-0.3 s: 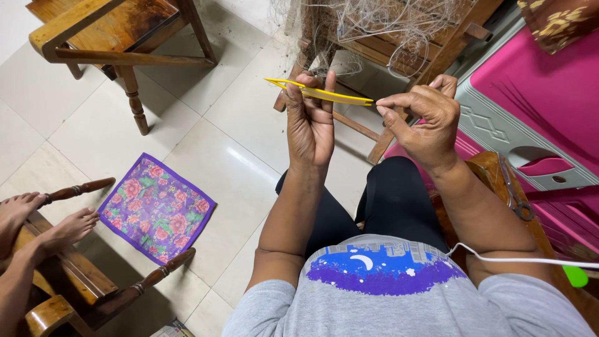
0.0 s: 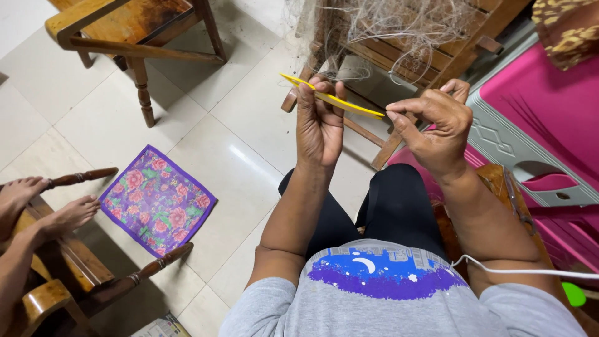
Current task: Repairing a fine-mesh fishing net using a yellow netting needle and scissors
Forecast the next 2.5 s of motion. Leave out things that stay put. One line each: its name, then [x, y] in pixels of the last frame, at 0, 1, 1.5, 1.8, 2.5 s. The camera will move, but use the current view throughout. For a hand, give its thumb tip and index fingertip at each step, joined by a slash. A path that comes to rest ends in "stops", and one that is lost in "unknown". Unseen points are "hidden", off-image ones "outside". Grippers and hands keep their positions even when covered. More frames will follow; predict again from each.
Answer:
yellow netting needle: [333, 99] [355, 117] [383, 175] [388, 191] [465, 116]
tangle of clear fishing line: [398, 26] [398, 26] [404, 11] [414, 12] outside
left hand: [304, 87]/[309, 84] [357, 114]/[339, 111] [354, 76]/[364, 62] [397, 45]/[387, 46] [352, 52]/[364, 15]
right hand: [386, 112]/[389, 111] [385, 136]/[373, 116] [390, 179]/[379, 171] [397, 194]/[385, 188] [454, 138]/[442, 136]

